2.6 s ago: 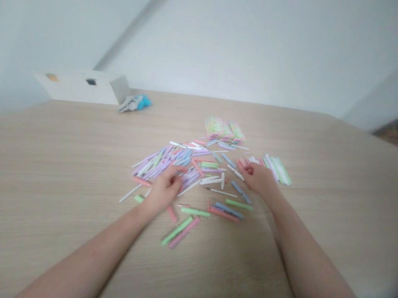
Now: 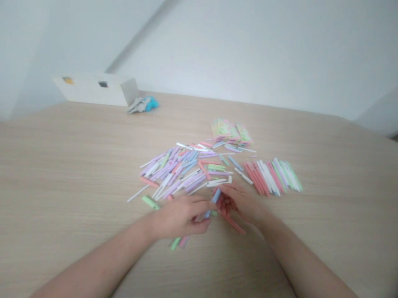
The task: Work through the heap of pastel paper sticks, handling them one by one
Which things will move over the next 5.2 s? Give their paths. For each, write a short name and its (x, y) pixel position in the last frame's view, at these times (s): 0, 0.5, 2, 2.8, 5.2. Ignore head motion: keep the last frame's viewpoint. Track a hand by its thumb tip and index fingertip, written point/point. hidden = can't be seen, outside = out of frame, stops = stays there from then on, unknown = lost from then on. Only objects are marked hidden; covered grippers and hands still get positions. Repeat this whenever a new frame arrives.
blue stick barrel: (212, 204) (207, 188) (195, 179) (205, 183) hidden
left hand: (208, 221)/(219, 211) (199, 193)/(207, 183) (198, 185)/(200, 171) (200, 192)/(210, 183) unknown
right hand: (218, 187)/(218, 202) (219, 186)/(216, 193) (210, 175)/(206, 174) (215, 175)/(211, 174) (200, 170)/(199, 171)

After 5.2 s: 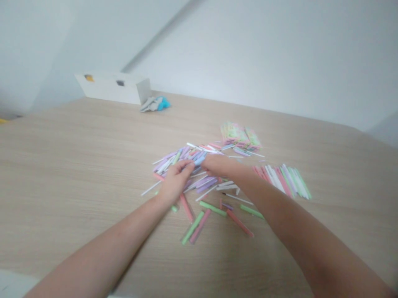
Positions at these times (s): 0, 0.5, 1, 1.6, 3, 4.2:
blue stick barrel: hidden (190, 165) (196, 170) (204, 176) (208, 189) (208, 194)
thin white refill stick: hidden (202, 167) (222, 175) (228, 175) (224, 186) (219, 191)
right hand: (209, 171)/(207, 172) (217, 173)/(213, 173) (236, 176)/(232, 174) (243, 177)/(240, 175) (236, 184)/(230, 178) (226, 191)/(225, 195)

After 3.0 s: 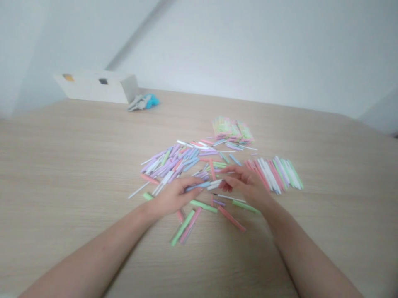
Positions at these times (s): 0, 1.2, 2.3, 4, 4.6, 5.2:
blue stick barrel: (198, 186) (197, 191) (191, 179) (188, 192) (195, 194) (197, 194)
thin white refill stick: (213, 183) (209, 188) (200, 174) (200, 178) (208, 190) (209, 192)
left hand: (202, 190)/(209, 186) (206, 193)/(208, 199) (196, 180)/(199, 183) (195, 184)/(202, 180) (203, 195)/(211, 196) (202, 196)/(210, 194)
right hand: (225, 180)/(220, 174) (215, 187)/(215, 192) (246, 187)/(247, 189) (243, 164)/(239, 165) (230, 158)/(228, 158) (192, 163)/(189, 162)

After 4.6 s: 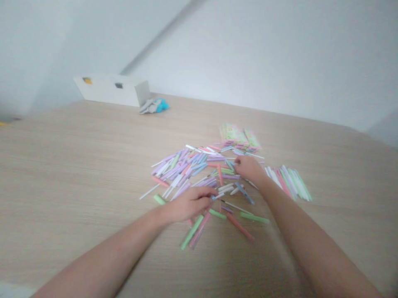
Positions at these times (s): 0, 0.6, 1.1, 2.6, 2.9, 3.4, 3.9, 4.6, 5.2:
blue tapered stick cap: hidden (201, 165) (218, 158) (235, 194) (234, 195) (231, 198) (230, 201) (225, 199) (228, 197)
right hand: (237, 165)/(235, 165) (200, 167)/(197, 167) (223, 165)/(221, 164) (227, 198)/(228, 194) (226, 200)/(228, 194) (223, 201)/(224, 199) (224, 195)/(228, 212) (228, 195)/(231, 206) (231, 199)/(228, 197)

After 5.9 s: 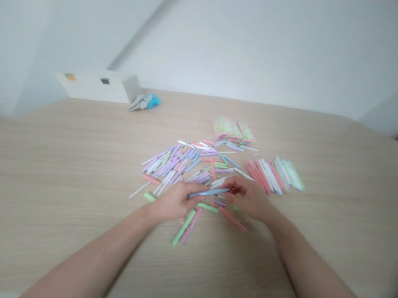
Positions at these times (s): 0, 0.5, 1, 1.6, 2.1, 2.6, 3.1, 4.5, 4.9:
blue stick barrel: (201, 194) (202, 194) (204, 193) (206, 181) (208, 180) (238, 161) (245, 167) (248, 170) (249, 171)
blue tapered stick cap: (220, 191) (217, 193) (219, 191) (223, 181) (221, 183) hidden hidden hidden hidden
left hand: (206, 196)/(213, 194) (204, 197)/(212, 191) (200, 197)/(208, 188) (194, 171)/(190, 187) (195, 172)/(189, 183) (193, 175)/(193, 170) (191, 179)/(194, 174) (191, 180)/(194, 177) (191, 181)/(194, 179)
right hand: (221, 194)/(221, 189) (221, 186)/(228, 205) (221, 194)/(218, 195) (228, 183)/(227, 182) (226, 185)/(225, 186) (244, 171)/(244, 173) (247, 175)/(249, 179) (252, 177)/(254, 180) (250, 180)/(256, 178)

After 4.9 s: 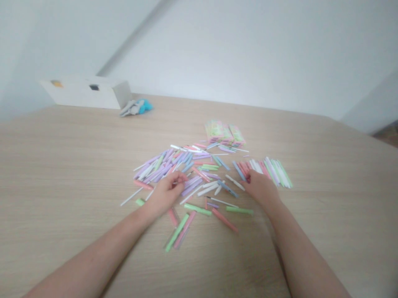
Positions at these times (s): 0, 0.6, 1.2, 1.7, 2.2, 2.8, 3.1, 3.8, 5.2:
blue stick barrel: (229, 190) (229, 190) (219, 188) (203, 191) (196, 182) (203, 185) (203, 187) (203, 187) (179, 171)
white pen-like stick: (235, 183) (233, 181) (229, 174) hidden hidden hidden hidden hidden hidden
left hand: (184, 185)/(187, 183) (184, 184)/(187, 183) (186, 187)/(190, 186) (201, 201)/(199, 199) (196, 192)/(195, 190) (196, 196)/(205, 192) (198, 201)/(207, 194) (199, 204)/(208, 195) (183, 172)/(187, 168)
right hand: (242, 181)/(248, 179) (242, 178)/(245, 178) (224, 184)/(226, 188) (204, 182)/(206, 188) (198, 175)/(198, 170) (207, 176)/(204, 176) (207, 177)/(204, 177) (205, 179)/(202, 178) (200, 181)/(195, 182)

